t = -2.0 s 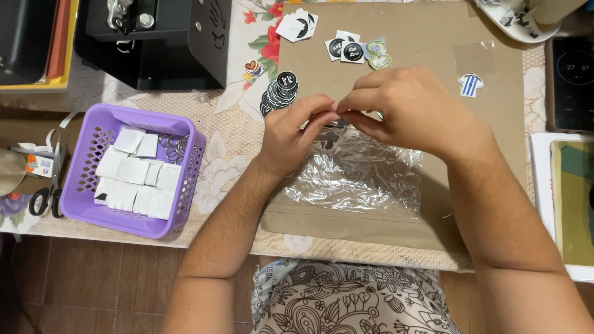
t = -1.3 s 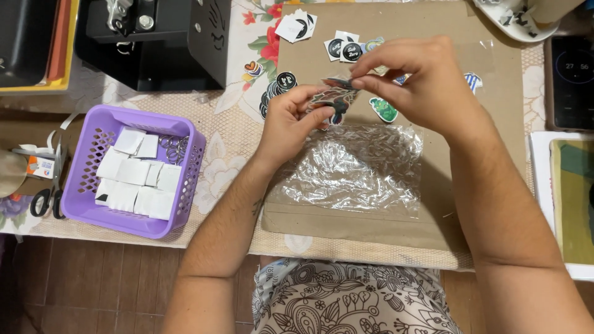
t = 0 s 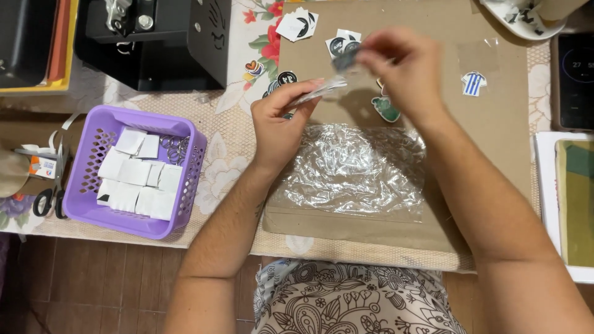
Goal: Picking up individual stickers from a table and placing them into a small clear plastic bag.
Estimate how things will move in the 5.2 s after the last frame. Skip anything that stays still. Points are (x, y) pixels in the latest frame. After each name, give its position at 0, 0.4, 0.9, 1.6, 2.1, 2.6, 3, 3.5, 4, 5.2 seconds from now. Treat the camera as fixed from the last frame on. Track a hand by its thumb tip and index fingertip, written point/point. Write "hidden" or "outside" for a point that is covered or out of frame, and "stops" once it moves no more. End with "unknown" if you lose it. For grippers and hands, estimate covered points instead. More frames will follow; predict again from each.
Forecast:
small clear bag of assorted stickers: (318, 90) (316, 88) (320, 86) (319, 94) (319, 93) (324, 90) (324, 92) (331, 95) (332, 98) (337, 92)
dark die-cut sticker: (346, 59) (355, 85) (352, 73) (330, 90) hidden hidden hidden hidden hidden hidden
brown and blue sticker: (381, 83) hidden hidden hidden hidden (392, 81) (390, 75) (385, 103) (376, 91) (345, 86)
left hand: (320, 98)/(318, 84) (315, 95)/(313, 82) (317, 97)/(313, 83) (324, 100)/(323, 87) (324, 100)/(322, 84) (324, 101)/(320, 86) (325, 102)/(322, 88) (318, 102)/(321, 91) (310, 104)/(323, 95) (332, 109)/(327, 91)
right hand: (357, 56)/(360, 49) (375, 82)/(382, 78) (368, 69)/(369, 71) (340, 84)/(351, 81) (347, 117)/(332, 87) (390, 89)/(414, 71) (395, 80)/(403, 64) (400, 90)/(417, 99) (397, 71)/(399, 96) (367, 92)/(348, 71)

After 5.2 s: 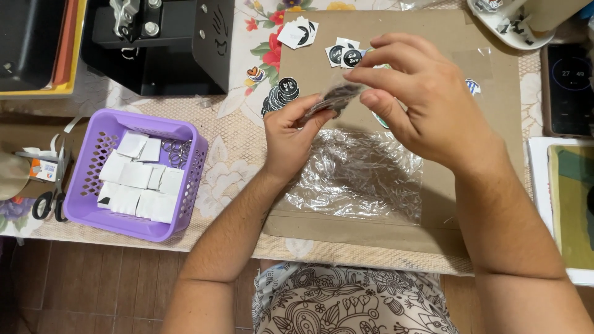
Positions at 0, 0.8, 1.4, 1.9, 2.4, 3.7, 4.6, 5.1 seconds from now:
small clear bag of assorted stickers: (338, 96) (335, 100) (333, 103) (331, 102) (333, 101) (334, 108) (334, 107) (343, 111)
green plant sticker: (381, 120) (381, 120) (388, 98) (364, 89) (370, 71) (347, 105) hidden hidden
left hand: (333, 113)/(327, 95) (333, 112)/(329, 91) (333, 114)/(331, 97) (330, 112)/(326, 96) (329, 111)/(323, 97) (332, 115)/(331, 101) (337, 116)/(333, 97) (342, 123)/(339, 100)
right hand: (367, 96)/(348, 76) (394, 96)/(400, 74) (401, 85)/(393, 87) (376, 76)/(389, 82) (389, 59)/(410, 73) (358, 99)/(361, 100) (354, 95)/(349, 98) (350, 90)/(355, 85)

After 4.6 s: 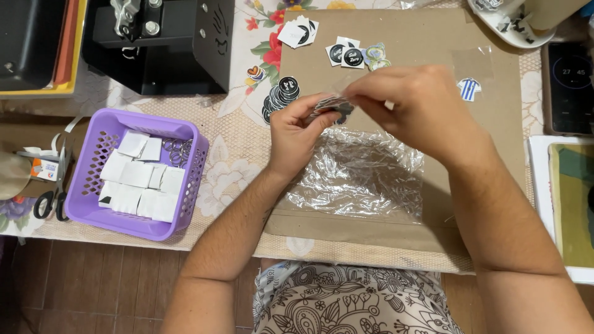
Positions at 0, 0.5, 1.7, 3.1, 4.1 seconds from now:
small clear bag of assorted stickers: (334, 106) (343, 110) hidden hidden outside
small clear plastic bag: hidden hidden hidden (379, 129) (356, 162)
right hand: (355, 93)/(349, 96) (350, 88)/(355, 84) (552, 69)/(558, 68) (401, 120)/(401, 121) (247, 74)/(254, 60)

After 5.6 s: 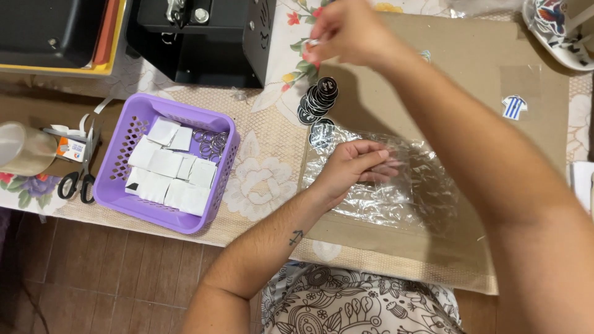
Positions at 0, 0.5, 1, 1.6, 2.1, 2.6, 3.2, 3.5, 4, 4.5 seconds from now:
small heart stickers: (313, 44) (454, 113) (445, 116) (451, 139) (447, 150) (437, 144) (437, 149) (429, 144) (418, 153) hidden
small clear plastic bag: (390, 160) (403, 147) (410, 139) (411, 140) (420, 139) (429, 139) (435, 146) (429, 145) (422, 150) (433, 143)
left hand: (386, 156)/(392, 153) (400, 135)/(408, 132) (406, 126)/(406, 122) (413, 133)/(414, 127) (419, 139)/(416, 133) (421, 144)/(418, 140) (433, 152)/(440, 148) (424, 143)/(426, 136) (422, 142)/(421, 134) (426, 149)/(423, 137)
right hand: (309, 62)/(317, 46) (457, 120)/(456, 108) (448, 118)/(449, 109) (459, 134)/(460, 137) (451, 143)/(446, 153) (451, 144)/(443, 150) (446, 146)/(441, 153) (435, 140)/(436, 136) (444, 158)/(430, 145) (451, 127)/(451, 125)

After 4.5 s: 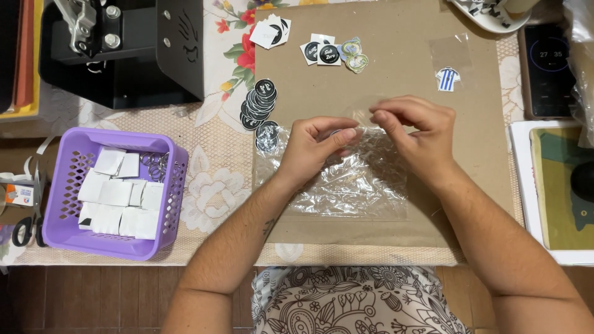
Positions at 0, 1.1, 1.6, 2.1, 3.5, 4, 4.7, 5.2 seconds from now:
bagged striped shirt sticker: (447, 78) (447, 78) (447, 78) (447, 78) (438, 48) (345, 121) outside hidden
small clear plastic bag: (362, 128) (352, 124) (468, 7) hidden hidden hidden hidden hidden
left hand: (356, 134)/(356, 122) (341, 118)/(340, 105) (334, 114)/(331, 100) (330, 115)/(330, 104) (341, 126)/(345, 118) (353, 131)/(345, 104) (356, 142)/(360, 127) (380, 212)/(391, 154)
right hand: (373, 110)/(372, 108) (359, 126)/(359, 115) outside outside (452, 39)/(466, 18) (363, 113)/(374, 70) (415, 23)/(438, 5) (410, 43)/(416, 23)

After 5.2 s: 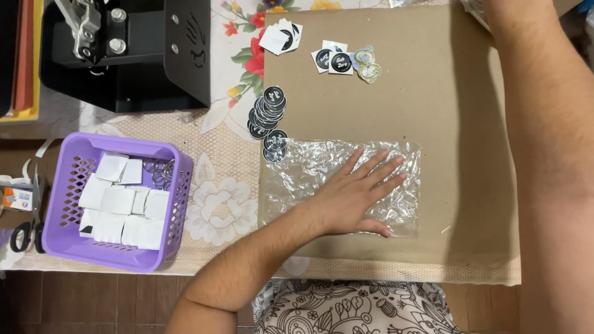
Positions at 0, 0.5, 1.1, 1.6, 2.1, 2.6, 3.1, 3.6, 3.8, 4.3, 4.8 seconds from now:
small clear plastic bag: hidden hidden (458, 39) (367, 136) (366, 132) (401, 210) hidden hidden hidden (278, 121) (361, 135)
stack of round black stickers: (266, 111) (266, 111) (266, 111) (266, 111) (266, 111) (266, 111) (263, 125) (262, 125) (264, 126) (305, 102) (435, 121)
left hand: (391, 237)/(404, 176) (393, 236)/(406, 176) (394, 199)/(391, 142) (344, 136)/(341, 128) (350, 139)/(350, 126) (383, 214)/(387, 203) (218, 163)/(221, 165) (224, 140)/(229, 143) (226, 139)/(231, 141) (267, 137)/(274, 128) (359, 144)/(356, 137)
right hand: (426, 58)/(434, 37) (408, 48)/(399, 22) (495, 17)/(478, 34) (387, 138)/(385, 129) (378, 138)/(383, 136) (322, 132)/(320, 117) (263, 133)/(271, 104) (265, 144)/(260, 111) (265, 142)/(261, 114) (307, 108)/(301, 100) (430, 132)/(430, 117)

